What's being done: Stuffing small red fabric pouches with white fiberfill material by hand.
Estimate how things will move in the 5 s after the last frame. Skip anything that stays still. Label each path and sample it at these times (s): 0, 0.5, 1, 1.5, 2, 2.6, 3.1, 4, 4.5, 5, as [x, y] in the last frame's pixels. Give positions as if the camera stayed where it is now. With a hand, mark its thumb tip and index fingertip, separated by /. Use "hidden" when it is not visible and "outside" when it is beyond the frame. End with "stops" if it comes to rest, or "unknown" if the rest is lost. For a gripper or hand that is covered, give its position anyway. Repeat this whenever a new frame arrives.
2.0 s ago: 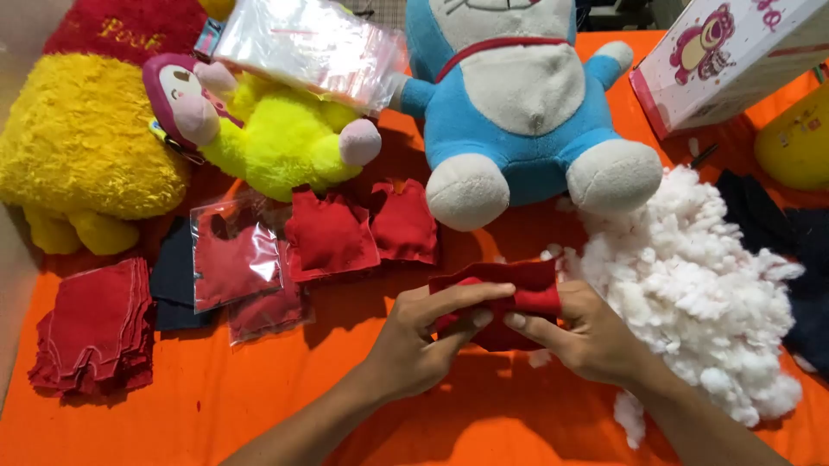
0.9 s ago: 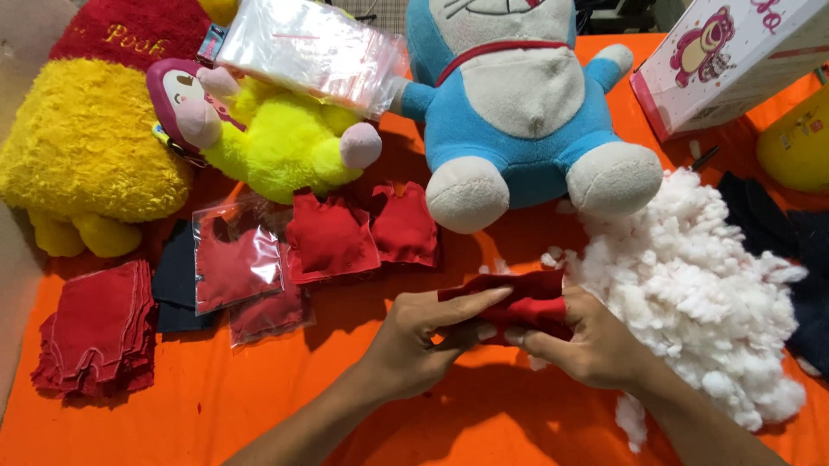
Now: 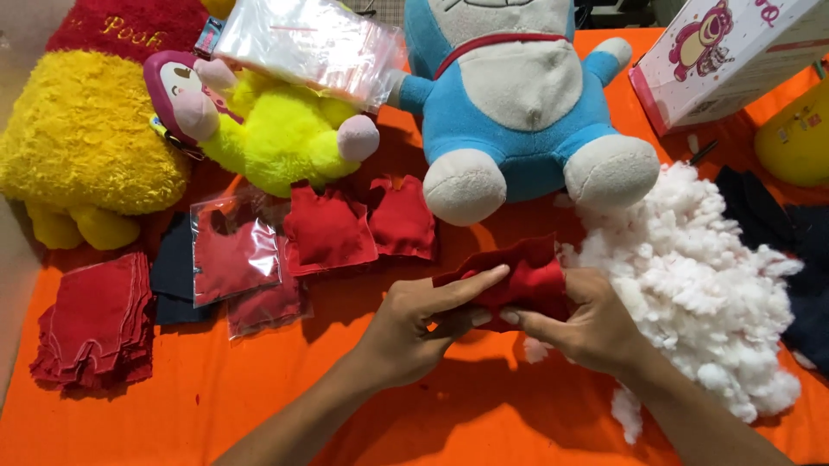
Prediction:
small red fabric pouch: [508, 287] [516, 311] [514, 299] [502, 285] [473, 286] [472, 276] [471, 284] [466, 276] [473, 282] [483, 291]
left hand: [485, 316]/[499, 270] [495, 338]/[515, 292] [478, 316]/[510, 281] [478, 306]/[498, 266] [450, 288]/[468, 264] [452, 273]/[467, 255] [459, 280]/[463, 275] [449, 264]/[449, 266] [457, 271]/[457, 270] [474, 289]/[473, 273]
right hand: [504, 319]/[501, 297] [523, 341]/[533, 358] [510, 332]/[524, 354] [539, 282]/[525, 289] [521, 302]/[511, 262] [519, 296]/[510, 287] [544, 284]/[520, 280] [523, 275]/[514, 260] [513, 287]/[509, 271] [529, 299]/[516, 287]

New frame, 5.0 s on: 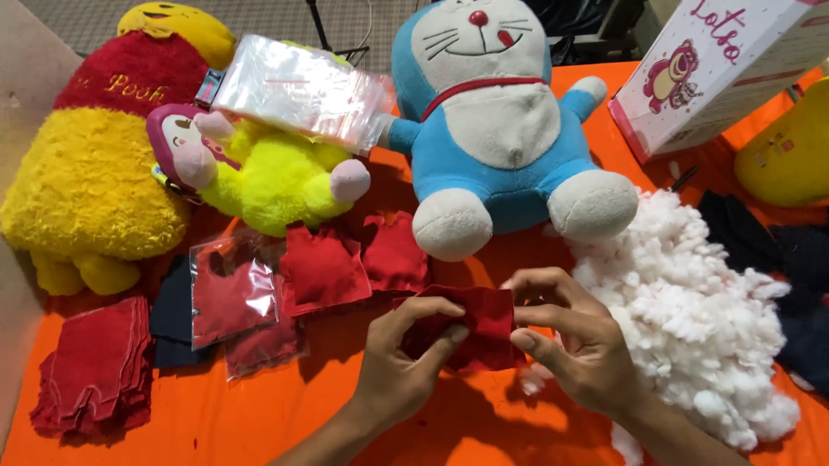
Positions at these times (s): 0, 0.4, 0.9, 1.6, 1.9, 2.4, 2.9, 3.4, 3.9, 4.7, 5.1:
small red fabric pouch: [471, 329] [479, 337] [484, 343] [478, 346] [477, 345] [483, 337] [486, 341] [495, 351] [496, 343] [497, 343] [489, 331]
left hand: [462, 326]/[461, 312] [475, 344]/[473, 320] [482, 352]/[479, 322] [461, 332]/[477, 305] [464, 336]/[479, 306] [462, 334]/[465, 307] [466, 339]/[470, 308] [472, 349]/[487, 322] [471, 344]/[475, 314] [472, 342]/[483, 319] [473, 344]/[488, 318]
right hand: [516, 335]/[504, 323] [488, 367]/[476, 355] [489, 384]/[468, 355] [484, 387]/[458, 355] [483, 387]/[468, 363] [493, 362]/[487, 358] [499, 364]/[498, 366] [499, 368]/[495, 378] [490, 372]/[508, 384] [502, 357]/[490, 368] [505, 353]/[486, 349]

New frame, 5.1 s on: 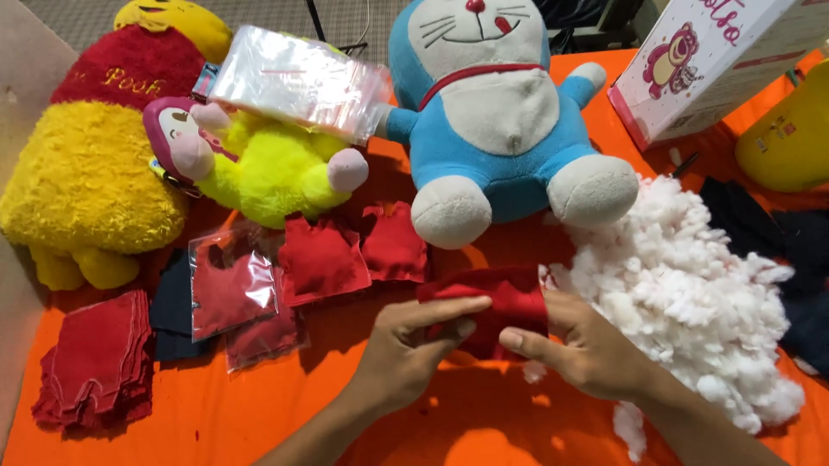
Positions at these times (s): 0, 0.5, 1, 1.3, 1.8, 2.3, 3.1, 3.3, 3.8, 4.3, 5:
small red fabric pouch: [490, 313] [476, 305] [478, 324] [477, 320] [465, 315] [464, 306] [488, 305] [494, 315] stops
left hand: [474, 327]/[488, 301] [455, 317]/[469, 314] [467, 320]/[472, 310] [462, 314]/[467, 309] [460, 308]/[459, 301] [454, 298]/[455, 292] [473, 322]/[487, 285] [481, 329]/[498, 293] [476, 324]/[488, 305] [483, 334]/[493, 302] [479, 337]/[489, 306]
right hand: [505, 335]/[487, 332] [533, 323]/[522, 279] [519, 313]/[509, 305] [506, 317]/[497, 291] [515, 295]/[507, 284] [501, 313]/[506, 298] [493, 321]/[524, 322] [492, 341]/[502, 358] [491, 352]/[485, 326] [500, 356]/[525, 371] [501, 358]/[504, 357]

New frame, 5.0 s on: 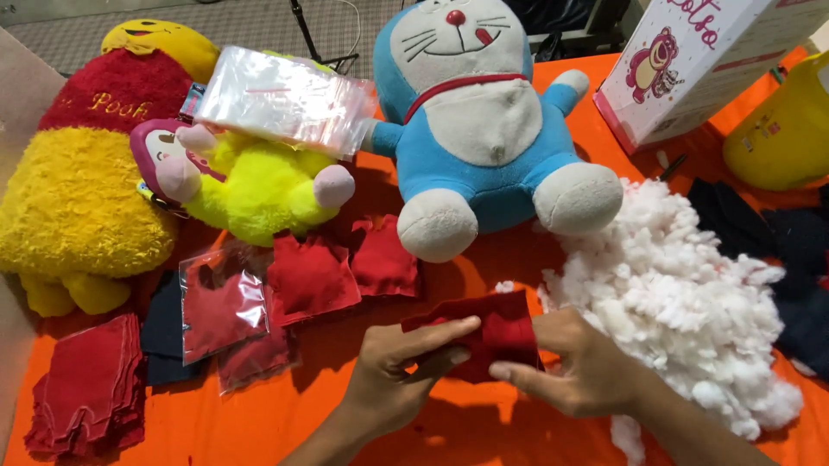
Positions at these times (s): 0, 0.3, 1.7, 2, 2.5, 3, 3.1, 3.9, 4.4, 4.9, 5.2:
small red fabric pouch: [482, 335] [487, 346] [454, 313] [455, 316] [445, 319] [477, 344] [485, 355] [486, 361] [476, 351] [486, 361] [487, 357]
left hand: [466, 354]/[475, 323] [475, 363]/[485, 330] [431, 311]/[437, 303] [434, 310]/[441, 301] [433, 307]/[430, 303] [457, 339]/[470, 330] [474, 361]/[485, 346] [468, 362]/[483, 359] [457, 347]/[470, 344] [477, 362]/[490, 356] [477, 363]/[487, 347]
right hand: [489, 376]/[493, 374] [491, 382]/[505, 394] [508, 309]/[497, 297] [508, 311]/[491, 307] [505, 328]/[501, 310] [495, 339]/[499, 281] [492, 351]/[480, 283] [485, 362]/[492, 353] [496, 349]/[488, 343] [488, 360]/[503, 351] [495, 351]/[496, 344]

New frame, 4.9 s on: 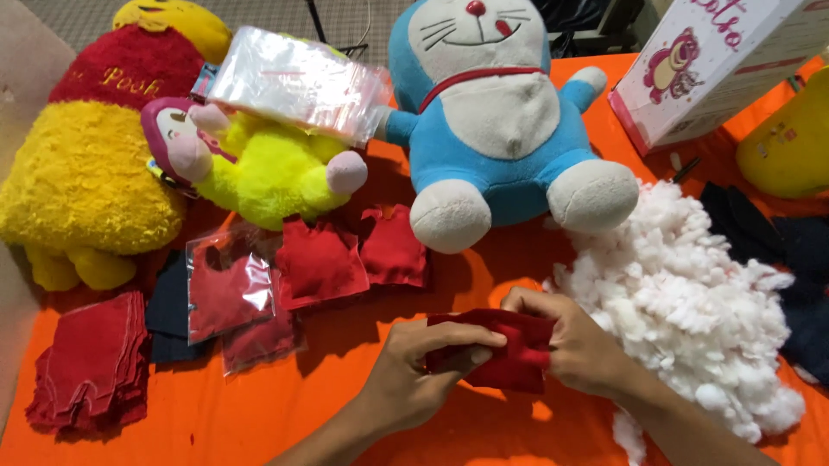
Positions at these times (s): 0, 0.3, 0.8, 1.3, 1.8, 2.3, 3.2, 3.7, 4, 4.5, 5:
small red fabric pouch: [495, 349] [496, 345] [503, 349] [503, 356] [506, 358] [508, 363] [481, 319] [466, 309] [463, 318] [466, 321] [460, 318]
left hand: [487, 349]/[500, 344] [487, 350]/[498, 335] [489, 351]/[505, 335] [489, 353]/[495, 320] [491, 359]/[505, 341] [496, 368]/[511, 345] [459, 320]/[469, 300] [466, 322]/[466, 300] [464, 320]/[464, 301] [454, 312]/[451, 301] [453, 317]/[452, 294]
right hand: [496, 349]/[511, 341] [503, 340]/[504, 334] [493, 351]/[508, 340] [491, 358]/[506, 352] [492, 355]/[517, 351] [484, 356]/[532, 351] [527, 304]/[547, 307] [502, 323]/[506, 306] [505, 314]/[511, 293] [507, 321]/[522, 317] [498, 349]/[483, 336]

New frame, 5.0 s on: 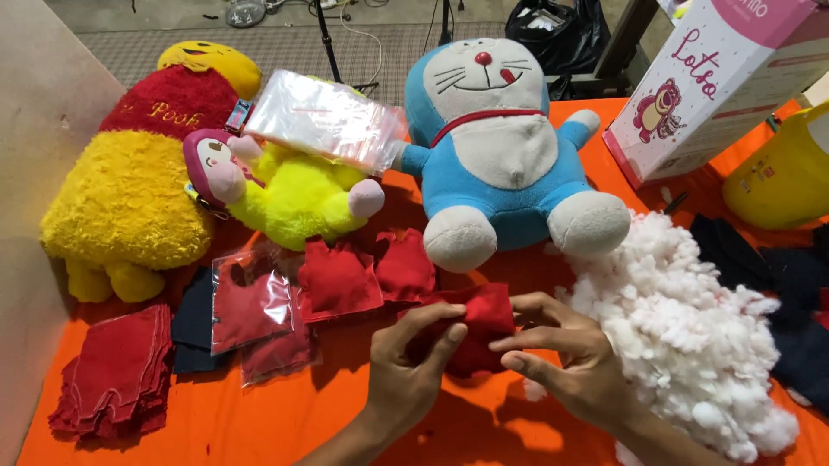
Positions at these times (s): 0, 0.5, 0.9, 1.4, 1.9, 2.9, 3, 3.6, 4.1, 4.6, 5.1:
small red fabric pouch: [469, 330] [468, 338] [468, 337] [485, 333] [494, 349] [497, 342] stops
left hand: [462, 329]/[462, 308] [458, 328]/[462, 316] [454, 328]/[458, 318] [464, 335]/[474, 313] [476, 356]/[488, 315] [479, 363]/[494, 333] [480, 360]/[497, 332] [480, 361]/[496, 327] [484, 361]/[500, 327] [486, 361]/[499, 322] [476, 345]/[490, 317]
right hand: [504, 358]/[490, 347] [514, 345]/[512, 343] [507, 355]/[490, 335] [508, 352]/[491, 339] [492, 373]/[501, 379] [497, 370]/[487, 370] [498, 368]/[478, 336] [501, 370]/[489, 368] [503, 364]/[503, 378] [504, 360]/[498, 352] [507, 361]/[505, 360]

